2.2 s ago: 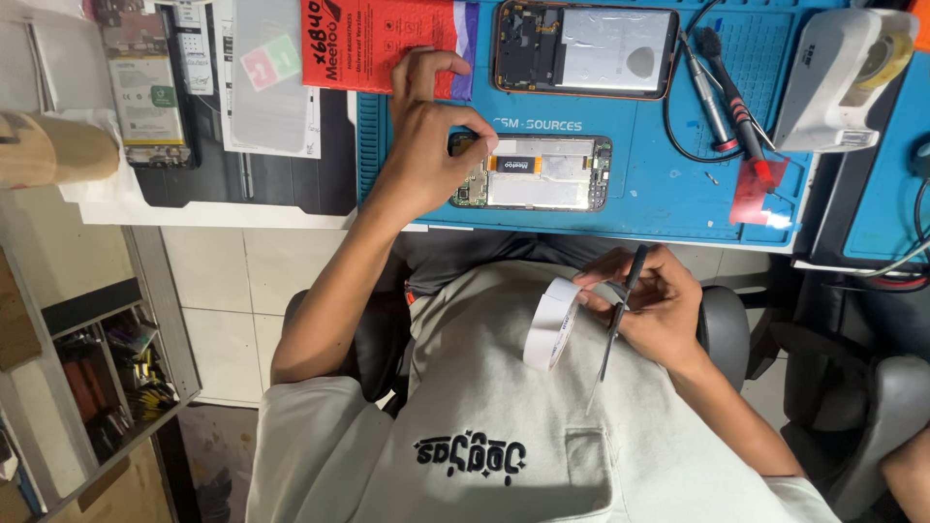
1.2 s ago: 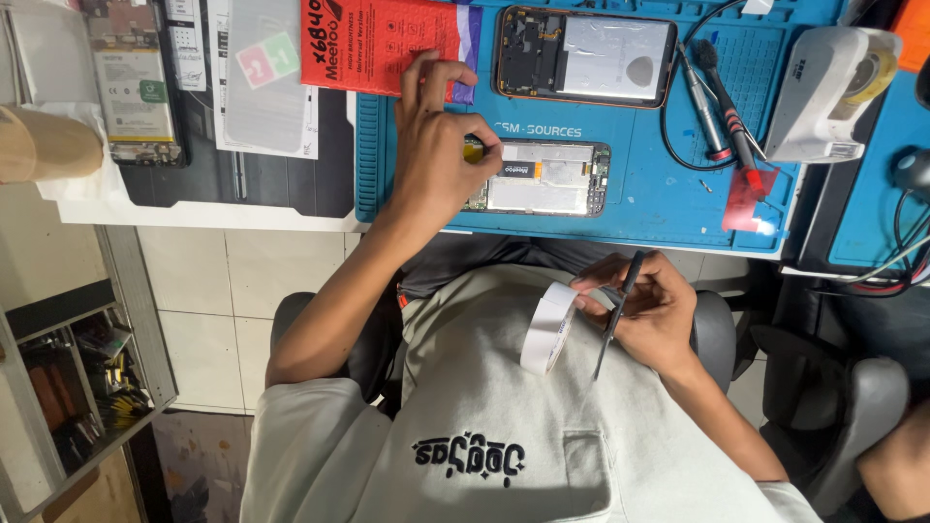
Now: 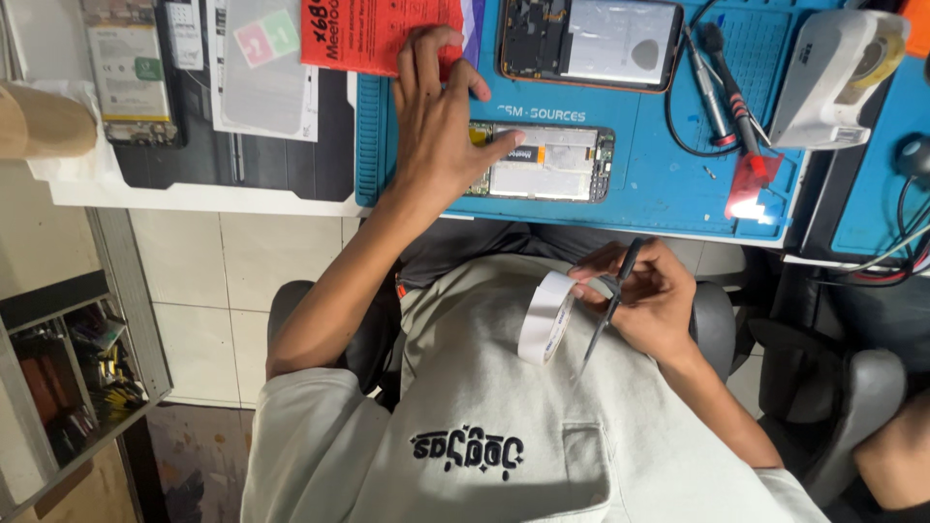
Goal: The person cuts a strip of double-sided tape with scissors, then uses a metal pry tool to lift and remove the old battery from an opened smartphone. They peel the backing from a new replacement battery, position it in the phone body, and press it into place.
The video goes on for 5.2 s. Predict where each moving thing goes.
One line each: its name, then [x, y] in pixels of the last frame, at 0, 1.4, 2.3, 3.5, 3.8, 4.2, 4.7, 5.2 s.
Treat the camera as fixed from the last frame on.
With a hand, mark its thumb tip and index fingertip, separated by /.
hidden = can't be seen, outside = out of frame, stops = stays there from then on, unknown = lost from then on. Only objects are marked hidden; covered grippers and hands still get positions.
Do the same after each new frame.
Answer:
black-handled scissors: [613, 302] [657, 303] [652, 299] [629, 289] [631, 249] [604, 268] [648, 252] [642, 250]
roll of white double-sided tape: [545, 318] [550, 319] [553, 322] [553, 312] [551, 311] [553, 298] [587, 277] [584, 276]
short white tape strip: hidden hidden hidden [547, 249] [544, 241] [539, 195] [564, 137] [564, 137]
left hand: [516, 135]/[476, 95] [554, 281]/[547, 278] [557, 282]/[551, 280] [541, 249]/[526, 246] [536, 238]/[522, 236] [543, 191]/[542, 190] [560, 132]/[558, 126] [564, 139]/[567, 128]
right hand: [581, 290]/[613, 270] [695, 372]/[748, 302] [680, 361]/[721, 301] [671, 321]/[655, 304] [615, 316]/[608, 303] [569, 326]/[573, 317] [596, 304]/[599, 298] [593, 301]/[595, 295]

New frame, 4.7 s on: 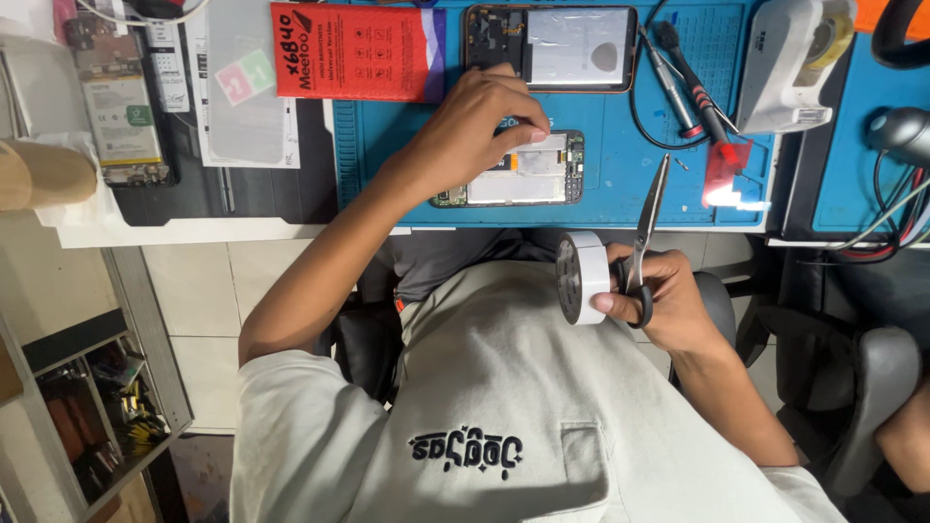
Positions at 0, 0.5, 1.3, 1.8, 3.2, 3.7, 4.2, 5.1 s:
left hand: [542, 138]/[539, 133] [547, 144]/[549, 134] [543, 141]/[546, 124] [542, 127]/[543, 118] [542, 130]/[541, 113] [536, 133]/[550, 98] [536, 139]/[533, 107] [522, 129]/[532, 118]

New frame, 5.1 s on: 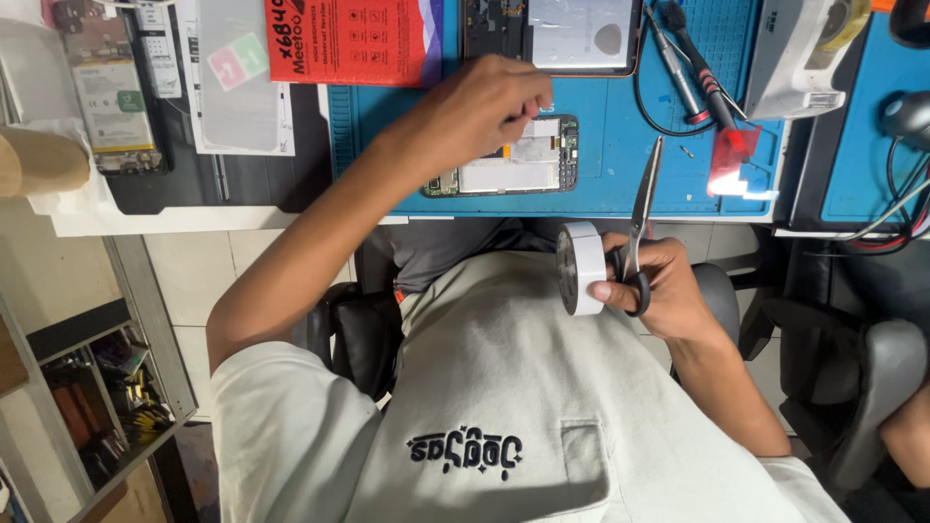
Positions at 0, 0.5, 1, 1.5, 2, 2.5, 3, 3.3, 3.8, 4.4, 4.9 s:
black-handled scissors: [636, 232] [643, 224] [608, 263] [601, 246] [653, 278] [642, 281] [634, 282] [630, 288] [580, 275] [654, 238] [646, 244]
roll of white double-sided tape: [581, 267] [584, 262] [571, 271] [538, 296] [544, 296] [547, 298] [547, 298] [545, 302] [539, 292] [584, 257] [584, 262]
wide white tape strip: hidden hidden hidden hidden hidden hidden hidden [555, 249] [518, 221] [517, 147] [528, 158]
left hand: [524, 117]/[534, 105] [506, 128]/[543, 122] [570, 278]/[566, 243] [538, 271]/[531, 264] [528, 258]/[527, 255] [531, 261]/[546, 241] [526, 262]/[548, 243] [535, 240]/[535, 238] [499, 211]/[492, 210] [508, 158]/[506, 150] [509, 169]/[500, 146]
right hand: [593, 292]/[594, 286] [597, 281]/[602, 278] [574, 307]/[581, 293] [598, 311]/[595, 302] [703, 335]/[723, 292] [693, 323]/[727, 280] [681, 311]/[704, 267] [674, 313]/[695, 273] [567, 321]/[559, 282] [596, 284]/[626, 285] [595, 290]/[599, 255]

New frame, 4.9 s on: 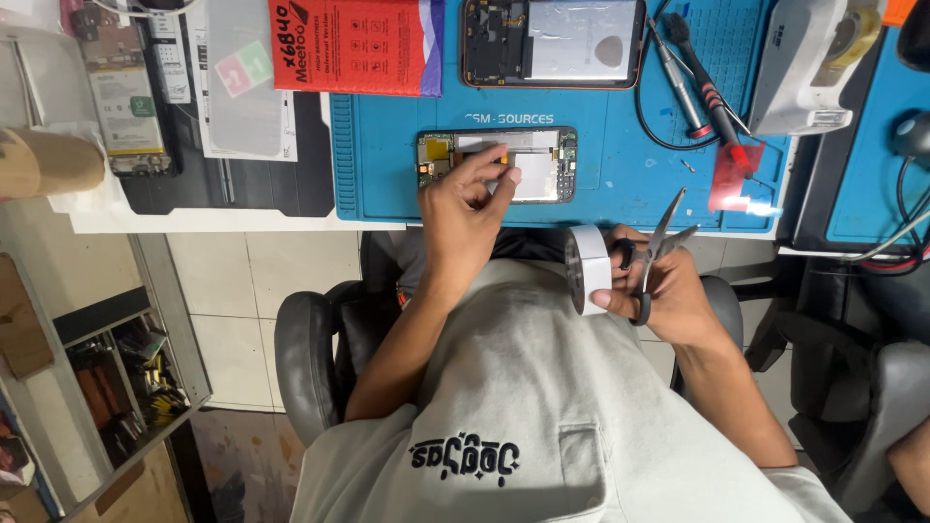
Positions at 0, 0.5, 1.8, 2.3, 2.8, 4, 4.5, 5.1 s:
black-handled scissors: [651, 253] [649, 255] [709, 231] [757, 217] [766, 191] [592, 207] [614, 191] [683, 136]
roll of white double-sided tape: [587, 269] [586, 275] [691, 164] hidden hidden hidden hidden hidden
wide white tape strip: [532, 164] [530, 166] [649, 154] hidden hidden [563, 165] [546, 163] [538, 167]
left hand: [513, 174]/[505, 151] [509, 174]/[495, 171] [647, 225]/[622, 146] unknown
right hand: [597, 297]/[603, 261] [599, 302]/[602, 254] [658, 227]/[690, 210] [695, 222]/[723, 215] [667, 223]/[705, 202] [567, 276]/[596, 245] [575, 242]/[604, 224] [624, 184]/[660, 181]

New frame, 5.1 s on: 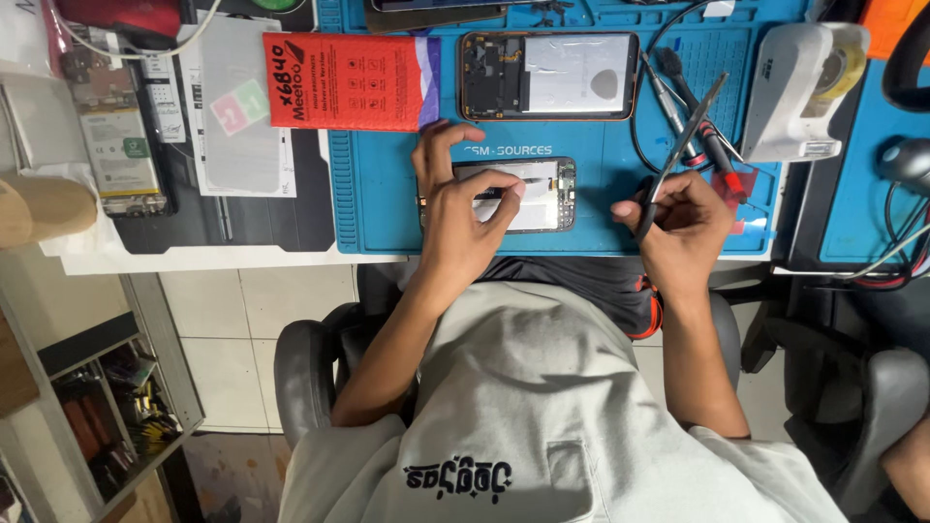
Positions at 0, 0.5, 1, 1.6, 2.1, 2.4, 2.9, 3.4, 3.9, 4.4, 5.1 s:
black-handled scissors: [674, 155] [671, 155] [672, 154] [674, 155] [674, 154] [673, 154] [673, 154] [675, 154] [677, 154] [671, 154] [648, 147]
left hand: [518, 192]/[513, 185] [511, 191]/[505, 188] [511, 193]/[504, 189] [515, 193]/[510, 190] [516, 194]/[508, 191] [516, 193]/[508, 196] [519, 193]/[508, 197] [522, 191]/[510, 195] [514, 192]/[492, 169] [516, 240]/[515, 197] [526, 234]/[521, 181]
right hand: [618, 203]/[653, 200] [616, 202]/[649, 198] [617, 202]/[649, 197] [617, 202]/[649, 198] [617, 201]/[649, 198] [618, 202]/[649, 198] [619, 201]/[651, 198] [620, 201]/[652, 198] [621, 200]/[655, 199] [618, 198]/[650, 196] [621, 182]/[667, 188]

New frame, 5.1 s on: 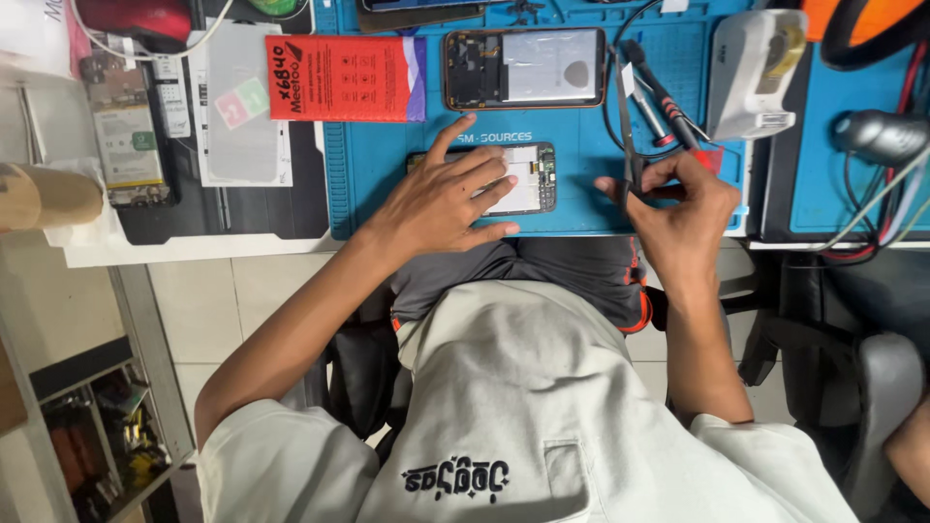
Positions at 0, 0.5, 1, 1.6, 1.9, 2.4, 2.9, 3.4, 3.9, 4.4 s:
black-handled scissors: [628, 145] [671, 185] [673, 176] [624, 154] [620, 157] stops
tiny white tape offcut: [628, 78] [597, 162] [538, 99] [492, 155] [494, 159] stops
left hand: [517, 232]/[510, 183] [576, 158]/[569, 136] [535, 108]/[525, 103] [474, 161]/[474, 153] [478, 165]/[474, 159] [481, 169]/[475, 162] [480, 170]/[474, 165] [478, 161]/[457, 149] [475, 190]/[481, 168] [478, 189]/[479, 164]
right hand: [605, 180]/[649, 183] [709, 206]/[733, 204] [703, 215]/[731, 203] [637, 187]/[668, 169] [630, 187]/[661, 174] [623, 187]/[657, 172] [625, 188]/[657, 175] [622, 187]/[657, 177] [623, 188]/[656, 176] [627, 194]/[659, 181]

